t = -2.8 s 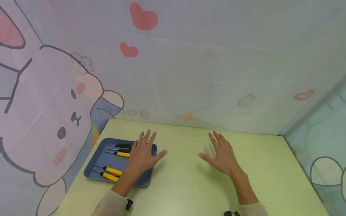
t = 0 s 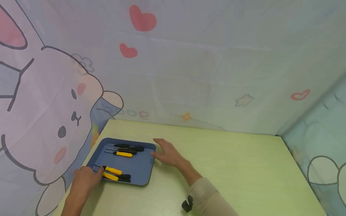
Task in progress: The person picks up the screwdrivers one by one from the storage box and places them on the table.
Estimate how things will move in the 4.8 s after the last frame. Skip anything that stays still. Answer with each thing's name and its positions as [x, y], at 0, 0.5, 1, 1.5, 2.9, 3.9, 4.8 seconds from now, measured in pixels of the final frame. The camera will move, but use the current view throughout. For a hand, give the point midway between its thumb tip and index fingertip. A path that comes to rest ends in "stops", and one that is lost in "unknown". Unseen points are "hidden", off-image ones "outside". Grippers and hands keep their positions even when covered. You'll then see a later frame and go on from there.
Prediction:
blue plastic tray: [121, 161] [121, 162] [121, 162] [125, 160] [153, 153] [174, 157] [189, 165]
right hand: [153, 143] [153, 146] [154, 146] [157, 146] [180, 153] [195, 165] [206, 178]

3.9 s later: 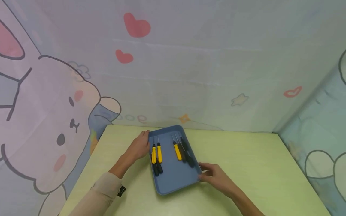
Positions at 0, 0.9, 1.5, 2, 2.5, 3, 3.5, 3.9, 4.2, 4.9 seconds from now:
blue plastic tray: [174, 159] [189, 166] stops
left hand: [149, 134] [167, 137] [170, 137] [172, 138] [171, 139] [170, 141] [169, 146] [169, 150] [170, 152] [171, 153]
right hand: [195, 166] [206, 178] [209, 177] [210, 179] [209, 179] [209, 177] [210, 164] [204, 157] [198, 156] [186, 151]

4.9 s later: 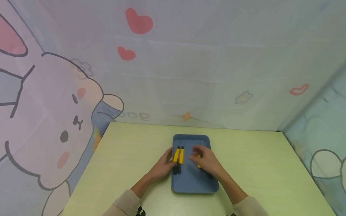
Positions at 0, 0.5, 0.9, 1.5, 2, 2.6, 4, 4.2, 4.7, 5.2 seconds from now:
right hand: [189, 149] [185, 146] [183, 147] [180, 148] [180, 148] [180, 148] [184, 148] stops

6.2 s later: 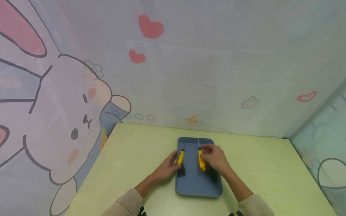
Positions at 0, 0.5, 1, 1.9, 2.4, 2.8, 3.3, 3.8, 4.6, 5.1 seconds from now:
yellow-handled screwdriver: [201, 157] [204, 157] [209, 158] [218, 159] [221, 160] [222, 161] [223, 163] [226, 166] [227, 170] [227, 169]
right hand: [198, 149] [201, 149] [206, 150] [214, 152] [217, 153] [218, 154] [220, 156] [222, 158] [223, 161] [224, 161]

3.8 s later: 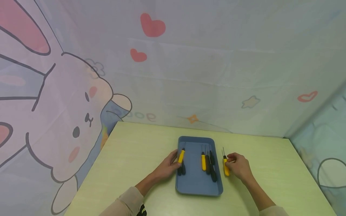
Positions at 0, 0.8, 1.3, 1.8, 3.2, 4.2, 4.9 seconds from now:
right hand: [222, 158] [223, 161] [224, 160] [224, 157] [207, 149] [192, 148] [185, 148]

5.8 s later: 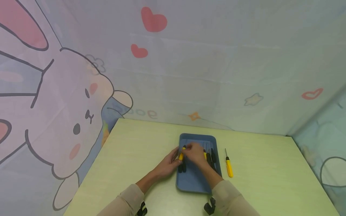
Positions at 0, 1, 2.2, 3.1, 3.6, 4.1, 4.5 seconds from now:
yellow-handled screwdriver: [182, 153] [183, 153] [186, 154] [188, 152] [192, 152] [193, 154] [195, 154]
right hand: [182, 147] [181, 148] [185, 148] [187, 146] [190, 147] [191, 148] [193, 149]

